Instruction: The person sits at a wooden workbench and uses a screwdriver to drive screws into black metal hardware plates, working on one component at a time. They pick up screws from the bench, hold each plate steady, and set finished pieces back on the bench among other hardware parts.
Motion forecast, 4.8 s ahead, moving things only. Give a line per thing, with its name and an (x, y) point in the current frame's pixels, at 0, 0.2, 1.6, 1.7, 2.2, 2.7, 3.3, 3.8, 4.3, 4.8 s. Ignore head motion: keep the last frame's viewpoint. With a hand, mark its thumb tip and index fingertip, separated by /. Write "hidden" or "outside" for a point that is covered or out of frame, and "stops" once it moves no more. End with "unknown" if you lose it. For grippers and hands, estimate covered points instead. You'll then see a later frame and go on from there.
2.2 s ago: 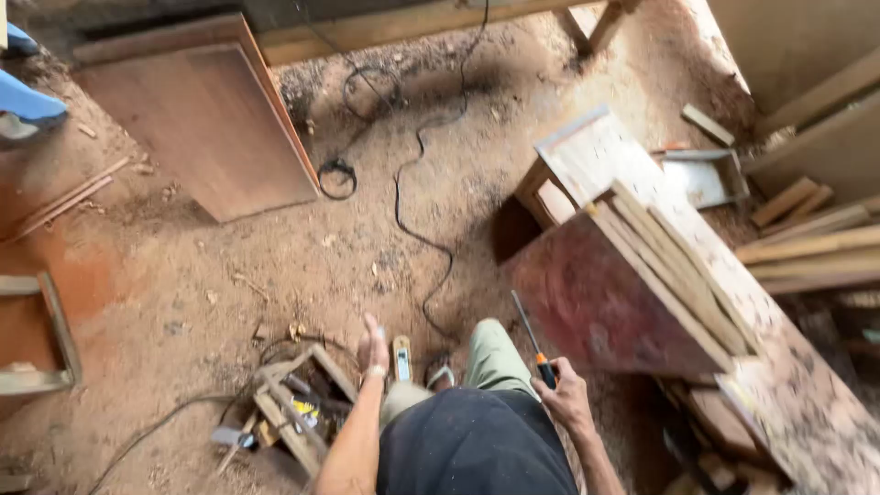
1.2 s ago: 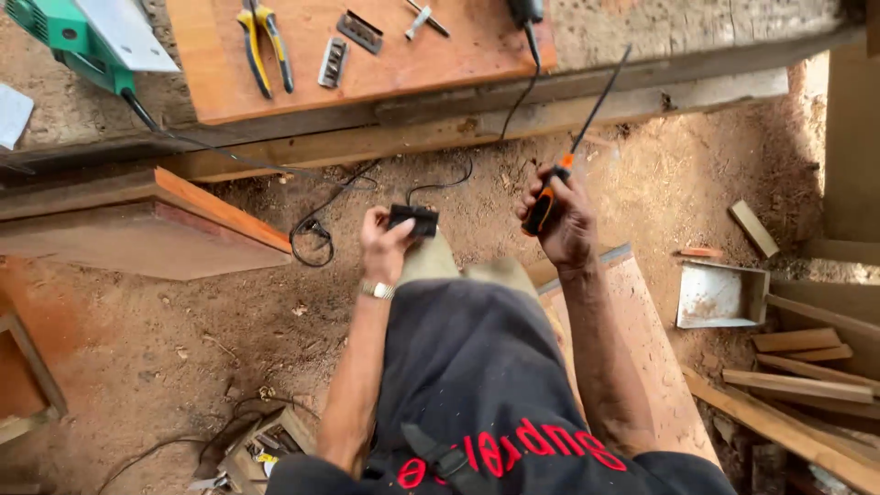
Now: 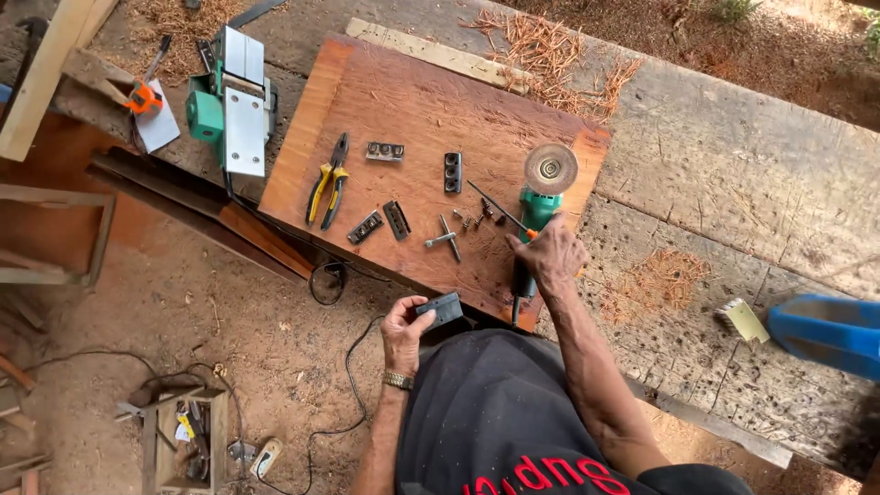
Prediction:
orange and black screwdriver: (520, 226) (512, 216) (539, 236) (519, 230) (507, 231) (521, 230) (512, 241) (509, 234) (518, 225) (507, 221)
black rectangular block: (440, 311) (443, 298) (470, 245) stops
dark metal plate with holes: (396, 220) (396, 220) (396, 220) (396, 220) (396, 220) (363, 229) (411, 229) (479, 275) (482, 275) (475, 267)
green angle grinder: (539, 213) (526, 204) (660, 264) stops
left hand: (433, 314)/(427, 302) (440, 306)/(432, 294) (644, 410)/(634, 411) (518, 336)/(511, 344) (373, 235)/(355, 242) (380, 251)/(357, 213) (423, 257)/(409, 214) (481, 299)/(481, 243) (486, 294)/(489, 242) (472, 283)/(473, 236)
right hand: (510, 240)/(553, 233) (509, 235)/(546, 223) (521, 261)/(548, 244) (507, 256)/(530, 231) (485, 250)/(515, 230) (498, 245)/(521, 238) (505, 253)/(521, 248) (511, 244)/(517, 227) (499, 250)/(498, 243) (489, 263)/(494, 226)

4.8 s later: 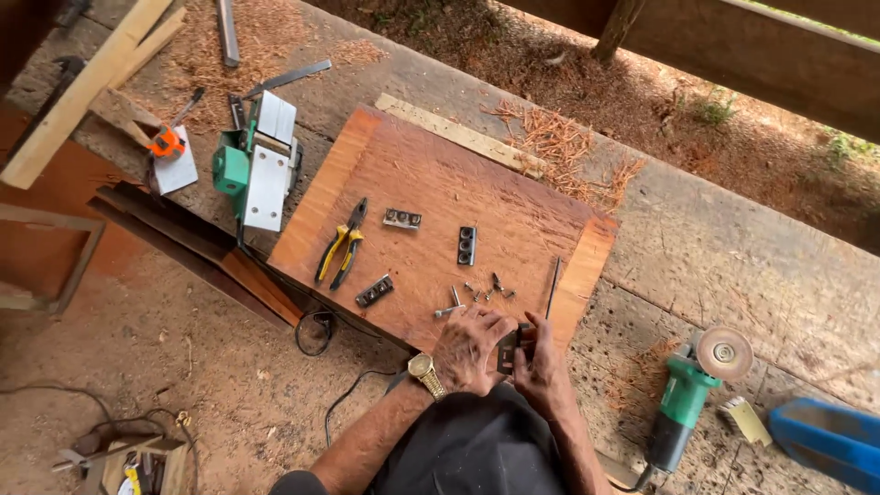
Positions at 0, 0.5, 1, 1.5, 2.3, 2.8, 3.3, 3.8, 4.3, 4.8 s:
orange and black screwdriver: (547, 313) (539, 315) (533, 309) (539, 287) stops
black rectangular block: (525, 334) (525, 334) (525, 334) (525, 334) (511, 316) (513, 313) (517, 310) (510, 312) (504, 314) (509, 327)
dark metal plate with holes: (507, 355) (499, 367) (488, 371) (496, 358) (526, 321) (516, 322) (517, 315) (509, 316) hidden hidden
left hand: (500, 370)/(513, 323) (491, 374)/(508, 328) (495, 371)/(495, 327) (491, 390)/(496, 347) (485, 324)/(504, 302) (496, 320)/(504, 296) (492, 338)/(510, 303) (499, 335)/(504, 302) (484, 318)/(489, 311) (495, 317)/(496, 312)
right hand: (518, 349)/(530, 313) (511, 339)/(509, 331) (497, 363)/(493, 331) (511, 389)/(504, 353) (522, 337)/(532, 334) (508, 345)/(507, 329) (504, 344)/(503, 322) (521, 320)/(522, 302) (511, 315)/(507, 305) (514, 317)/(512, 311)

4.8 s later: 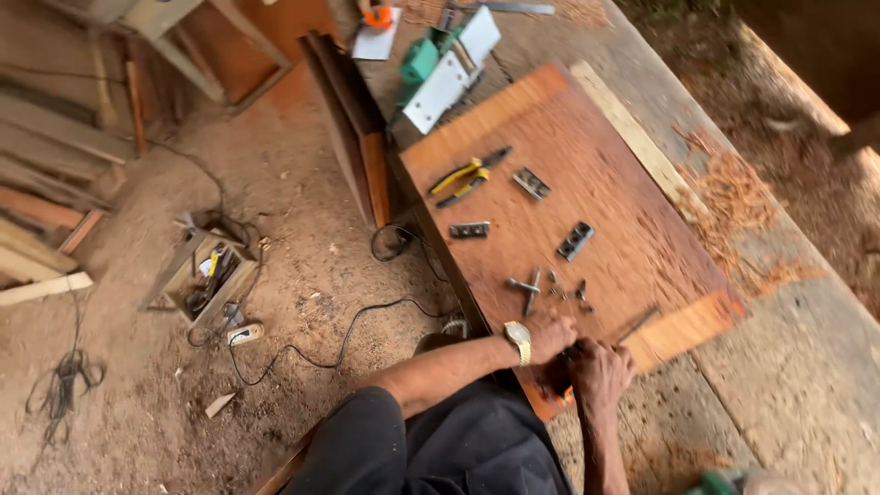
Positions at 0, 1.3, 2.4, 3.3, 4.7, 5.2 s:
orange and black screwdriver: (616, 344) (627, 408) (555, 398) (580, 374) (584, 362) (568, 396)
black rectangular block: (567, 357) (567, 372) (574, 364) (574, 357) (584, 350) (582, 346)
left hand: (560, 340)/(563, 336) (542, 380)/(566, 365) (553, 382)/(553, 371) (554, 379)/(556, 366) (553, 371)/(557, 367) (548, 373)/(550, 369)
right hand: (578, 352)/(580, 346) (593, 445)/(586, 441) (505, 462)/(535, 454) (563, 456)/(570, 448) (579, 444)/(564, 427) (563, 455)/(556, 454)

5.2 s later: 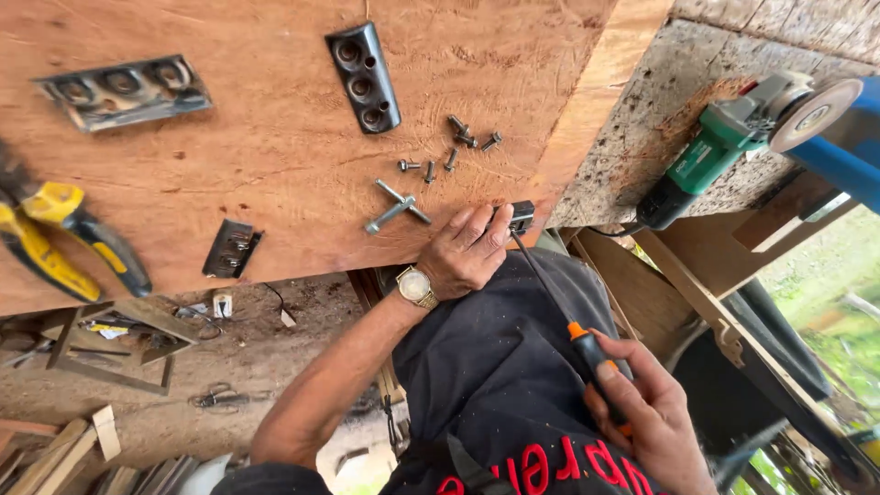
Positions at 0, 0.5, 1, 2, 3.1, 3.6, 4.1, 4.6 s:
orange and black screwdriver: (573, 327) (580, 327) (596, 318) (536, 326) (559, 330) (562, 326) (564, 342) (579, 345)
left hand: (502, 245)/(497, 232) (500, 242)/(493, 230) (504, 239)/(503, 223) (502, 250)/(487, 244) (500, 253)/(487, 245) (503, 252)/(495, 244) (492, 258)/(481, 251) (494, 250)/(483, 242)
right hand: (611, 374)/(593, 348) (607, 378)/(602, 345) (647, 396)/(604, 341) (554, 369)/(556, 326) (583, 369)/(577, 329) (611, 367)/(575, 343) (606, 382)/(577, 354) (603, 410)/(603, 354)

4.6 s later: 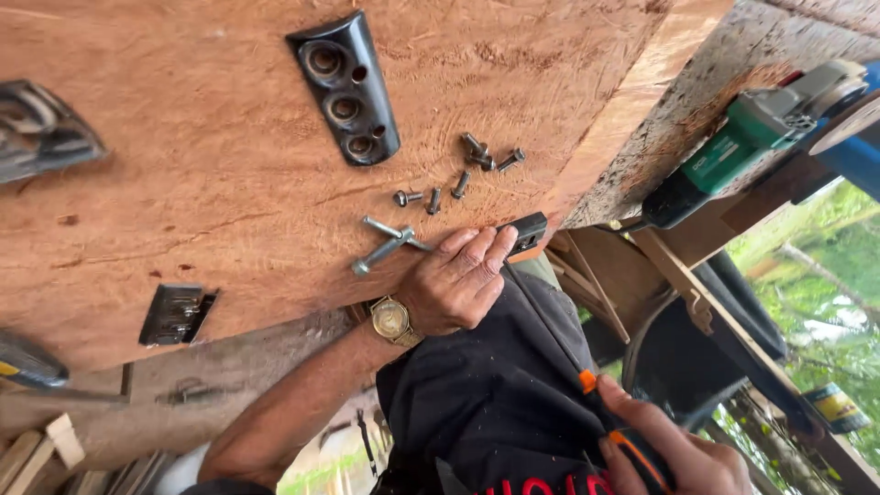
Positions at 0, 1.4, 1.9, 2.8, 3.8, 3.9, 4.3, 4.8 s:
orange and black screwdriver: (587, 378) (659, 127) (645, 118) (659, 99) (655, 104) (656, 98) (661, 96) (671, 112)
black rectangular block: (527, 228) (546, 241) (531, 199) (550, 204) (544, 207) (538, 199) (547, 208) (542, 213)
dark metal plate with holes: (527, 241) (552, 247) (538, 204) (562, 207) (547, 212) (542, 204) (550, 211) (547, 214)
left hand: (497, 277)/(484, 267) (532, 257)/(563, 236) (522, 223)/(535, 200) (545, 225)/(560, 209) (512, 231)/(569, 181) (509, 222)/(558, 176) (504, 236)/(587, 174) (515, 227)/(560, 191)
right hand: (617, 452)/(614, 388) (627, 154)/(646, 144) (603, 153)/(644, 122) (609, 135)/(661, 106) (606, 136)/(661, 115) (606, 132)/(662, 110) (611, 130)/(665, 110) (623, 145)/(670, 122)

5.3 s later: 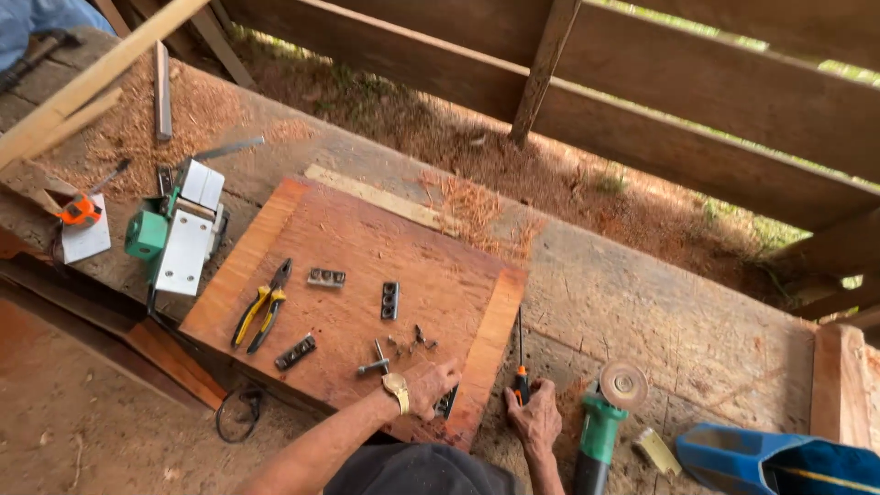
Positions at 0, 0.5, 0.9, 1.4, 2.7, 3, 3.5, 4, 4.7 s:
left hand: (425, 414)/(449, 381) (426, 403)/(451, 376) (422, 404)/(449, 376) (423, 408)/(446, 380) (430, 403)/(448, 378) (420, 409)/(439, 377) (420, 416)/(440, 378) (413, 416)/(433, 366) (419, 407)/(436, 376)
right hand: (508, 392)/(538, 385) (507, 386)/(535, 379) (504, 389)/(532, 383) (506, 391)/(533, 384) (502, 393)/(532, 386) (478, 399)/(504, 382) (441, 430)/(460, 370) (438, 421)/(451, 368) (433, 421)/(449, 371)

